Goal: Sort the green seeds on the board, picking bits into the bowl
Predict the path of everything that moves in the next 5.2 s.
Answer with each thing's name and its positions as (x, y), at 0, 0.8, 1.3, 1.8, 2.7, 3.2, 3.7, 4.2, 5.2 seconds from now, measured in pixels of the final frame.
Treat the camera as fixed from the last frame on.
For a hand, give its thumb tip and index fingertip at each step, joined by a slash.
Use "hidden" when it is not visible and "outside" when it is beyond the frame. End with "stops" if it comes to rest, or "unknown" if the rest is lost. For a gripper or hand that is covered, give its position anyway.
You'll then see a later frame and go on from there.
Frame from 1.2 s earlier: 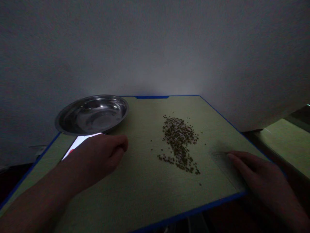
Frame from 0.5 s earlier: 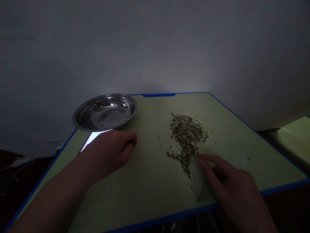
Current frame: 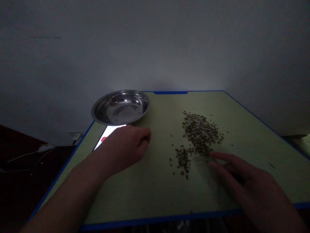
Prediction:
clear plastic protractor: (210, 173) (206, 176) (191, 160) (200, 166) (176, 156) (177, 192) (181, 201) (217, 211) (195, 197)
right hand: (215, 163)/(207, 158) (210, 167)/(201, 166) (193, 154)/(191, 156) (197, 157)/(195, 163) (173, 148)/(176, 150) (171, 182)/(176, 183) (174, 190)/(179, 194) (219, 203)/(214, 205) (193, 189)/(192, 194)

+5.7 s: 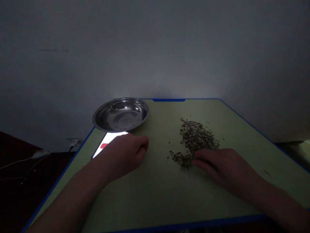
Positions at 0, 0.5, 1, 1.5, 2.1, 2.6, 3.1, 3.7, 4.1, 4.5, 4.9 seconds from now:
clear plastic protractor: (195, 166) (200, 136) (199, 110) (178, 120) (177, 136) (177, 123) (157, 119) (150, 143) (155, 163) (166, 183) (196, 160)
pile of green seeds: (196, 139) (193, 134) (192, 139) (192, 139) (192, 143) stops
left hand: (140, 149)/(140, 155) (139, 147)/(139, 154) (138, 146)/(138, 155) (138, 148)/(138, 157) (136, 145)/(140, 152) (97, 127)/(109, 131) (107, 131)/(118, 136) (112, 131)/(121, 137) (113, 130)/(122, 137) (116, 132)/(125, 139) (120, 132)/(127, 140)
right hand: (195, 162)/(194, 162) (199, 131)/(200, 132) (196, 107)/(198, 106) (176, 116)/(178, 115) (174, 132)/(174, 135) (176, 119)/(176, 123) (156, 118)/(156, 116) (149, 137)/(146, 139) (152, 157)/(147, 158) (160, 178)/(156, 181) (193, 153)/(193, 158)

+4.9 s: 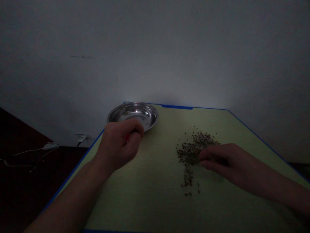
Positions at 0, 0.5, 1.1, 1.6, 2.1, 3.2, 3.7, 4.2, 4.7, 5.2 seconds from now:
clear plastic protractor: (203, 170) (203, 177) (207, 171) (205, 175) (200, 170) (193, 220) (193, 221) (199, 178) (204, 117) (218, 123)
left hand: (134, 134)/(140, 142) (135, 135)/(141, 143) (138, 136)/(144, 143) (139, 137)/(146, 145) (140, 138)/(146, 146) (142, 140)/(147, 148) (142, 140)/(147, 148) (142, 142)/(147, 149) (138, 140)/(142, 146) (137, 137)/(140, 145)
right hand: (201, 162)/(200, 167) (202, 171)/(200, 176) (208, 164)/(203, 167) (206, 166)/(201, 171) (201, 162)/(196, 162) (193, 208)/(187, 212) (193, 211)/(186, 213) (198, 173)/(196, 178) (204, 114)/(200, 115) (217, 122)/(218, 123)

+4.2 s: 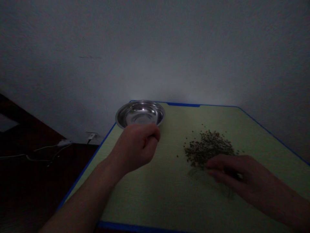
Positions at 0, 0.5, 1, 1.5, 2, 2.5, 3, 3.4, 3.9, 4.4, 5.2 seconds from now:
clear plastic protractor: (208, 176) (212, 115) (228, 121) (223, 128) (208, 132) (224, 139) (216, 150) (209, 159) (210, 176) (204, 176) (248, 209)
pile of green seeds: (208, 149) (208, 149) (208, 149) (208, 149) (207, 149) (207, 149) (205, 154) (201, 161) (201, 163) (199, 160) (203, 160)
left hand: (150, 139)/(155, 146) (146, 137)/(150, 144) (145, 134)/(148, 143) (144, 134)/(146, 143) (145, 134)/(148, 142) (147, 137)/(150, 145) (148, 137)/(151, 144) (149, 138)/(152, 145) (151, 139)/(154, 146) stops
right hand: (207, 171)/(205, 177) (212, 111)/(208, 112) (226, 119)/(227, 121) (219, 128)/(224, 128) (208, 128)/(209, 129) (219, 131)/(223, 136) (214, 144)/(215, 151) (207, 154)/(206, 157) (212, 168)/(210, 172) (202, 168)/(201, 171) (240, 193)/(239, 202)

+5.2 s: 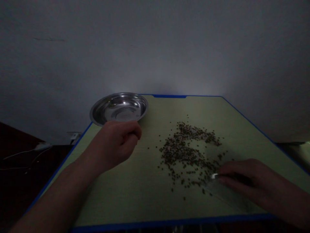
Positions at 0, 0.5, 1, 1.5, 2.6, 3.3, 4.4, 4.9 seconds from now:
clear plastic protractor: (224, 191) (200, 187) (184, 189) (180, 209) (210, 185) (186, 180) (182, 189) (173, 211)
left hand: (131, 136)/(135, 144) (131, 137)/(135, 144) (132, 137)/(136, 145) (131, 137)/(136, 145) (133, 138)/(137, 146) (133, 140)/(136, 146) stops
right hand: (217, 179)/(217, 186) (194, 176)/(195, 182) (179, 179)/(179, 183) (176, 204)/(175, 208) (207, 176)/(207, 186) (181, 172)/(183, 179) (178, 179)/(179, 185) (169, 202)/(175, 210)

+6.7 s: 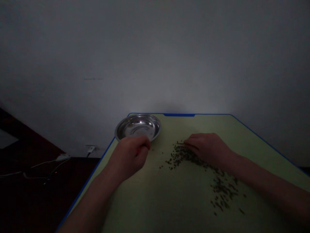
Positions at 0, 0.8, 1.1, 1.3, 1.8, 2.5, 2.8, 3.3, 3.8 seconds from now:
clear plastic protractor: (189, 151) (197, 162) (255, 214) (236, 198) (199, 145) (196, 123) (190, 135) (201, 143) (247, 168)
pile of green seeds: (193, 159) (200, 165) (206, 165) (206, 164) (196, 153) (195, 145) (190, 151) (192, 160) (194, 158)
right hand: (188, 145)/(186, 147) (205, 160)/(193, 164) (260, 209)/(243, 194) (235, 196)/(225, 192) (197, 142)/(192, 143) (192, 123)/(191, 119) (186, 135)/(185, 132) (204, 143)/(197, 142) (248, 168)/(238, 161)

